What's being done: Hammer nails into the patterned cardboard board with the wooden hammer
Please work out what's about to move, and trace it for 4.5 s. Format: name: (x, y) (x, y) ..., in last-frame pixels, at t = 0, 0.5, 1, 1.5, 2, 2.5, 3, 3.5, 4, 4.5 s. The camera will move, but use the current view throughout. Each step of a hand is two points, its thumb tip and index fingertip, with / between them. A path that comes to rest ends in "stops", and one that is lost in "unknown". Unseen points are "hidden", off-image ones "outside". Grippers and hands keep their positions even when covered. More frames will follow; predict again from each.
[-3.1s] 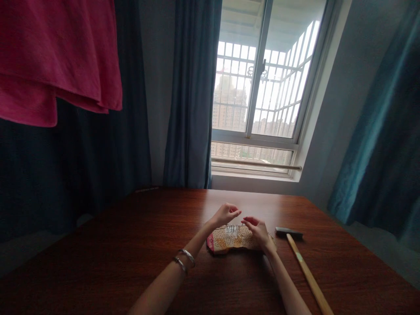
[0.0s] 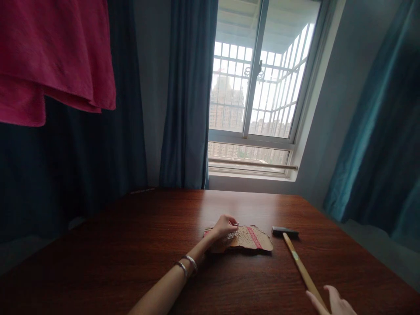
wooden-handled hammer: (297, 258) (289, 253) (279, 247) (268, 240) (260, 242) (260, 239) (260, 239) (259, 243) (260, 241) (261, 238)

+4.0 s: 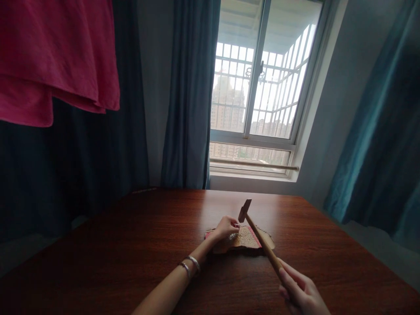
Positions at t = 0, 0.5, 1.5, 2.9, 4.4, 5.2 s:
wooden-handled hammer: (262, 241) (264, 238) (264, 241) (262, 244) (253, 244) (251, 245)
left hand: (237, 230)/(239, 229) (237, 230)/(239, 230) (237, 230)/(238, 231) (228, 230)/(231, 223) (234, 233)/(233, 231) (234, 235)/(234, 233)
right hand: (280, 266)/(272, 258) (282, 268)/(274, 258) (281, 271)/(273, 262) (282, 278)/(275, 266) (272, 278)/(264, 264) (269, 276)/(262, 264)

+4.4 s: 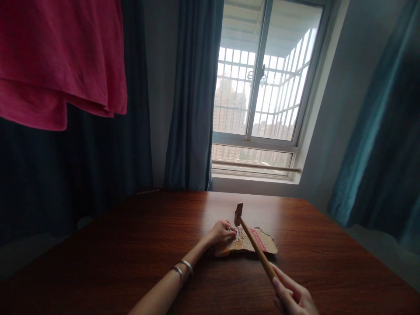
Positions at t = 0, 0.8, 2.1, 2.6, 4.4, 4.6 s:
wooden-handled hammer: (255, 245) (253, 246) (263, 245) (297, 255) (292, 261) (292, 261)
left hand: (236, 235)/(236, 232) (236, 237)/(236, 235) (231, 237)/(233, 232) (221, 236)/(223, 225) (229, 259)/(228, 241) (229, 265)/(227, 246)
right hand: (274, 278)/(267, 266) (271, 277)/(264, 266) (283, 283)/(276, 270) (319, 288)/(323, 302) (262, 252)/(253, 235) (252, 252)/(248, 233)

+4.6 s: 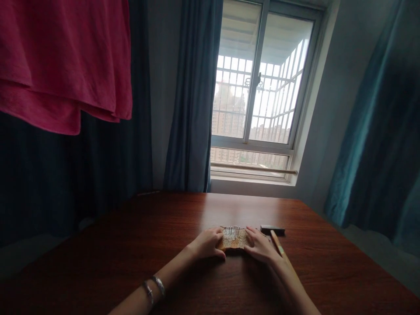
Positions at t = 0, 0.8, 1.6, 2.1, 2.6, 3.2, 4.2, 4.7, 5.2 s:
wooden-handled hammer: (282, 250) (282, 250) (282, 250) (282, 250) (282, 250) (282, 250) (282, 250) (282, 250) (292, 269)
patterned cardboard with nails: (234, 239) (234, 236) (235, 238) (235, 238) (235, 239) (235, 240) (254, 218) (336, 258) (338, 263)
left hand: (226, 259)/(224, 242) (222, 243)/(226, 223) (223, 246)/(225, 227) (223, 246)/(226, 226) (223, 246)/(226, 227) (220, 246)/(227, 228) (210, 197)/(211, 199) (254, 253)/(259, 246) (294, 275)/(297, 274)
right hand: (248, 248)/(244, 230) (243, 242)/(242, 232) (244, 242)/(242, 230) (245, 243)/(243, 229) (246, 240)/(243, 227) (241, 238)/(237, 228) (262, 221)/(259, 215) (344, 257)/(342, 261) (345, 263)/(346, 268)

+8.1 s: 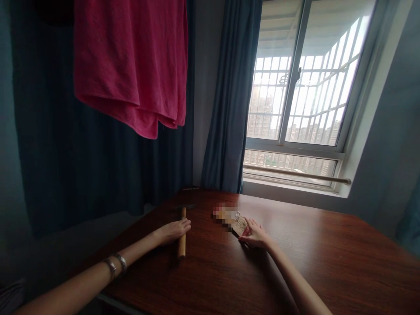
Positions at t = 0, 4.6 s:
patterned cardboard with nails: (234, 223) (221, 222)

